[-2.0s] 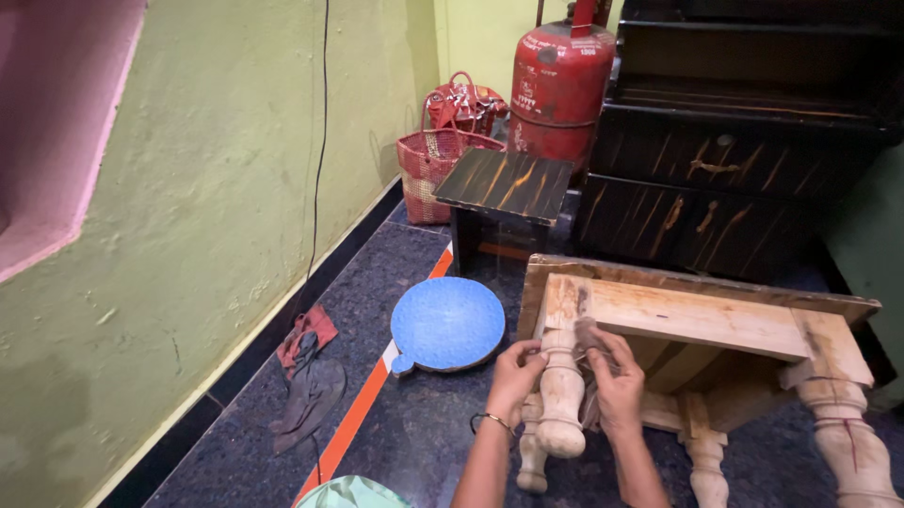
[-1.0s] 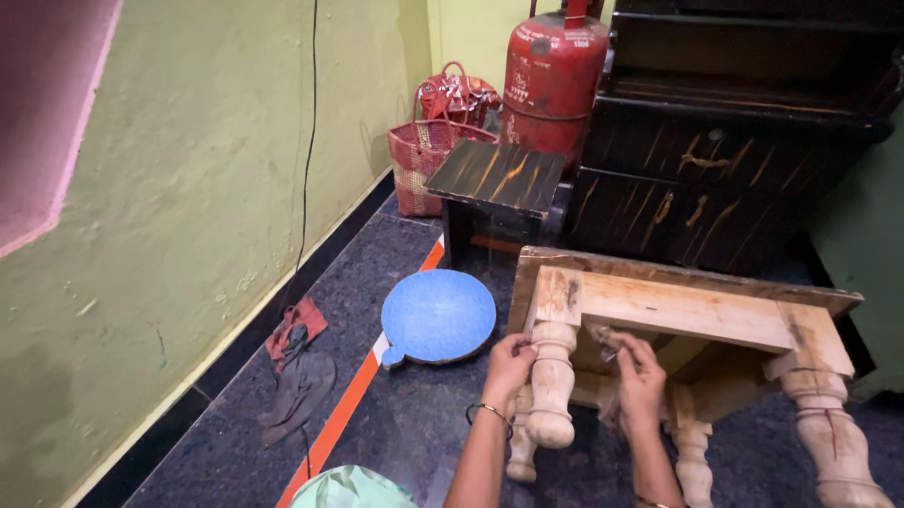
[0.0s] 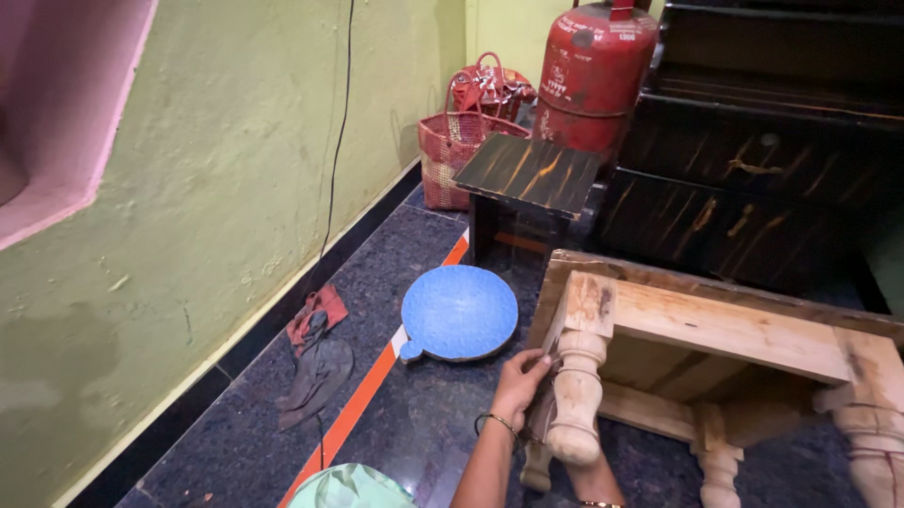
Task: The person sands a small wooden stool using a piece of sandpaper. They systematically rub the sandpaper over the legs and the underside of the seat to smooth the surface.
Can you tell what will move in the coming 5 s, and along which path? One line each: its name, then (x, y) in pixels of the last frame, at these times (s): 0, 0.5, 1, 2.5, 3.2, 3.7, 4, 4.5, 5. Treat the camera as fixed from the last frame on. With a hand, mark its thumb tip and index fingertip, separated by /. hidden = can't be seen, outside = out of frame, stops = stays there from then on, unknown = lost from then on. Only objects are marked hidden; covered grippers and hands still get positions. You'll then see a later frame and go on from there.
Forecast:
brown piece of sandpaper: (545, 378) (543, 373) (543, 349) (541, 310) (581, 357) (602, 380) (549, 424) (533, 407) (540, 390)
left hand: (549, 361)/(545, 354) (551, 362)/(549, 349) (545, 353)/(538, 342) (546, 321)/(528, 309) (558, 348)/(558, 345) (570, 364)/(561, 353) (574, 368)/(563, 358) (540, 362)/(537, 362) (546, 374)/(545, 362)
right hand: (570, 376)/(560, 363) (571, 373)/(559, 362) (581, 379)/(566, 372) (652, 342)/(649, 325) (598, 379)/(572, 363) (601, 389)/(602, 365) (595, 395)/(594, 374) (575, 381)/(571, 365) (570, 366)/(564, 354)

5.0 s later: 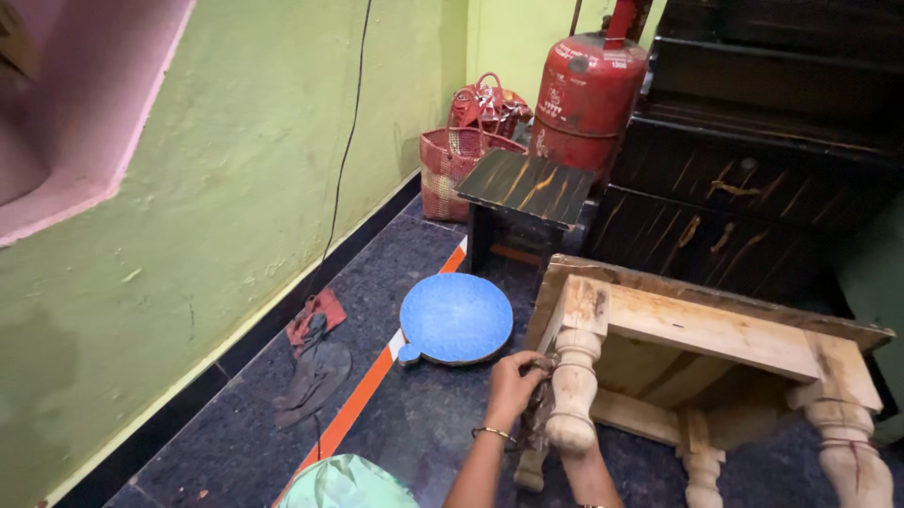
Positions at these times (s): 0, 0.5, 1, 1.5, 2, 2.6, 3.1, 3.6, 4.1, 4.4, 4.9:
brown piece of sandpaper: (540, 388) (603, 348) (611, 384) (605, 379) (588, 373) (554, 460) (536, 417) (539, 396) (563, 373) (617, 362) (583, 405)
left hand: (546, 372)/(546, 360) (602, 343)/(596, 325) (567, 355)/(561, 347) (563, 361)/(563, 356) (562, 362)/(563, 358) (560, 363)/(558, 362) (551, 398)/(547, 376) (543, 384)/(540, 375) (574, 370)/(583, 358) (613, 352)/(614, 331) (560, 354)/(558, 347)
right hand: (568, 367)/(562, 355) (663, 364)/(660, 339) (624, 388)/(606, 370) (605, 371)/(602, 353) (599, 382)/(592, 368) (595, 403)/(592, 388) (575, 399)/(567, 383) (577, 391)/(562, 381) (636, 383)/(622, 375) (617, 371)/(631, 341) (601, 400)/(590, 391)

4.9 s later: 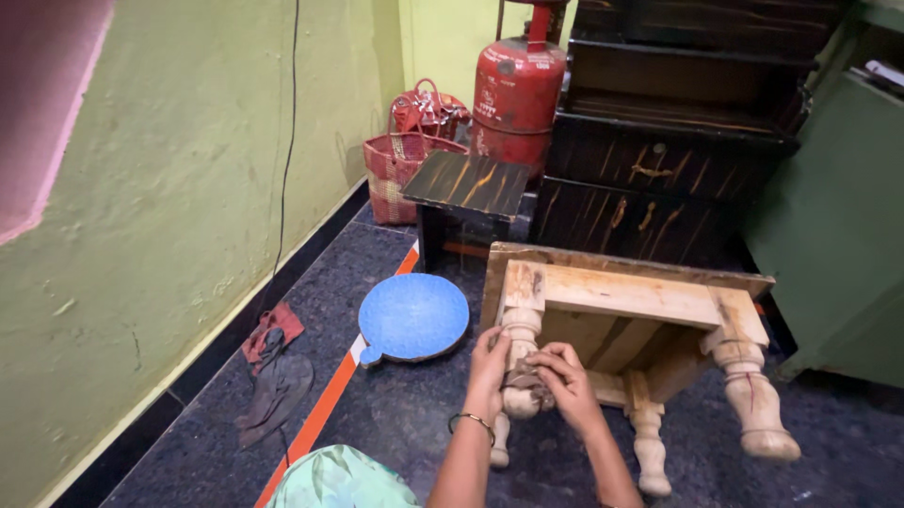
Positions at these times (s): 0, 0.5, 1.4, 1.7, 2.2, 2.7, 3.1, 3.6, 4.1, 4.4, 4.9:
brown piece of sandpaper: (525, 377) (527, 435) (512, 385) (519, 381) (539, 406) (518, 447) (474, 407) (524, 438) (797, 364) (771, 386) (785, 364)
left hand: (506, 337)/(504, 332) (507, 347)/(522, 348) (501, 342)/(504, 340) (494, 340)/(520, 344) (510, 342)/(523, 343) (511, 350)/(527, 348) (469, 328)/(474, 330) (506, 334)/(498, 327) (666, 380)/(664, 370) (719, 411)/(721, 410) (751, 410)/(736, 390)
right hand: (541, 370)/(530, 363) (532, 405)/(520, 391) (528, 362)/(529, 349) (520, 399)/(515, 384) (550, 398)/(538, 386) (535, 420)/(535, 401) (488, 400)/(484, 386) (530, 459)/(528, 444) (811, 359)/(822, 345) (778, 388)/(774, 379) (802, 371)/(805, 356)

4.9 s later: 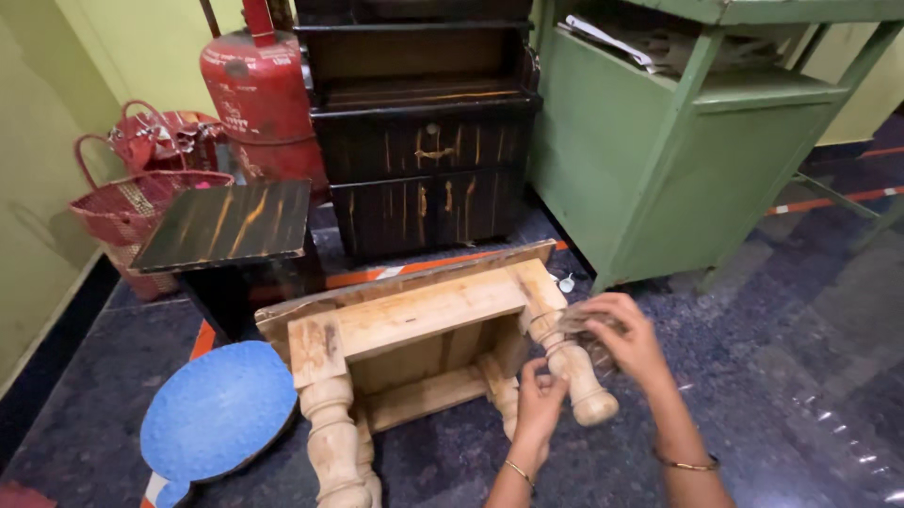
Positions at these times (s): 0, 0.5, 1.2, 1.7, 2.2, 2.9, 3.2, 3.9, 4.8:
brown piece of sandpaper: (576, 327) (580, 338) (515, 376) (591, 344) (545, 361) (548, 409) (530, 384) (564, 406) (543, 430)
left hand: (565, 378)/(550, 360) (549, 373)/(546, 367) (499, 383)/(497, 370) (501, 382)/(500, 374) (537, 386)/(534, 379) (523, 384)/(521, 377) (493, 381)/(492, 375) (536, 385)/(558, 392) (519, 383)/(526, 385)
right hand: (590, 329)/(588, 314) (583, 339)/(578, 327) (543, 365)/(531, 349) (598, 332)/(603, 311) (561, 372)/(538, 359) (571, 387)/(562, 372) (544, 382)/(546, 359) (582, 411)/(564, 399) (557, 414)/(550, 399)

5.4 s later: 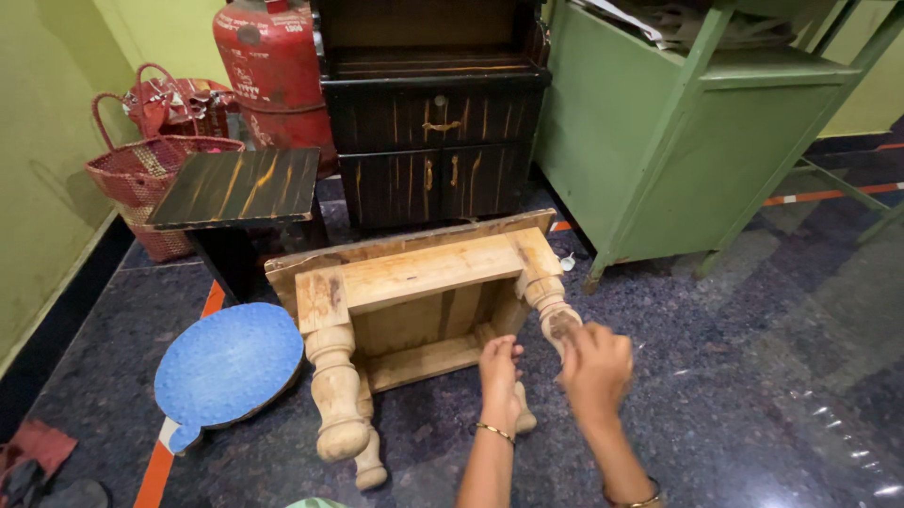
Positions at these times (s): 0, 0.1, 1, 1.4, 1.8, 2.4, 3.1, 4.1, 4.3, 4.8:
small unpainted wooden stool with turned legs: (431, 315) (431, 315) (431, 315) (431, 315) (431, 315) (420, 319) (438, 301) (463, 286) (452, 302) (430, 314)
brown piece of sandpaper: (564, 330) (568, 340) (566, 387) (530, 377) (576, 369) (577, 336) (555, 342) (435, 314) (385, 339) (333, 372)
left hand: (508, 339)/(514, 338) (508, 340)/(513, 339) (510, 342)/(515, 339) (504, 341)/(508, 337) (504, 341)/(508, 337) (366, 353)/(298, 323) (346, 357)/(313, 338) (386, 288)/(399, 290) (364, 316)/(358, 307) (318, 348)/(325, 342)
right hand: (568, 341)/(567, 322) (555, 358)/(547, 342) (600, 358)/(583, 345) (558, 369)/(547, 353) (580, 363)/(575, 353) (577, 303)/(546, 307) (595, 291)/(555, 284) (405, 329)/(440, 277) (353, 359)/(388, 303) (303, 391)/(342, 332)

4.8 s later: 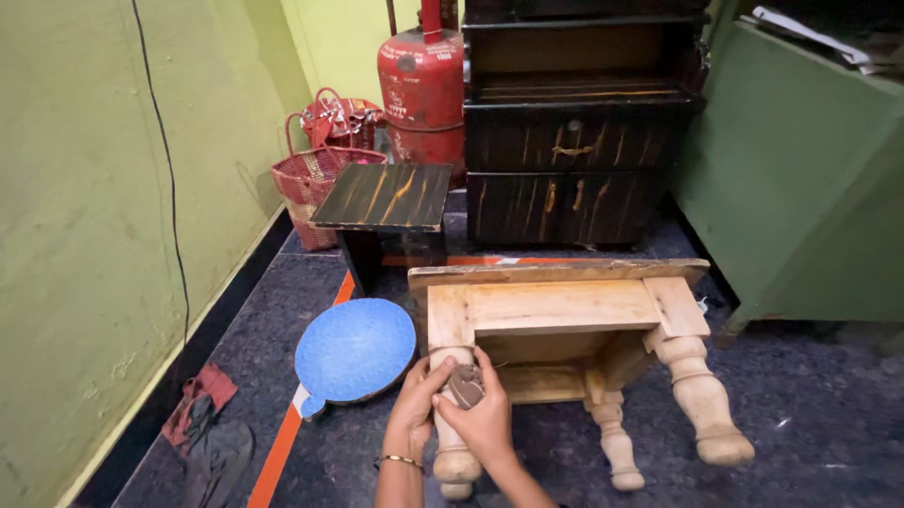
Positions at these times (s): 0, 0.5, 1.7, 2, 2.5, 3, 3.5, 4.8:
brown piece of sandpaper: (463, 385) (493, 369) (499, 298) (433, 303) (567, 289) (667, 282) (659, 271) (522, 291)
left hand: (450, 359)/(454, 354) (458, 354)/(453, 355) (445, 368)/(433, 348) (442, 367)/(426, 340) (460, 365)/(459, 329) (465, 366)/(461, 329) (468, 365)/(463, 326) (453, 360)/(435, 325)
right hand: (436, 398)/(474, 349) (480, 371)/(501, 346) (507, 314)/(507, 297) (439, 326)/(439, 305) (577, 303)/(577, 285) (663, 303)/(673, 283) (665, 284)/(674, 264) (523, 315)/(522, 297)

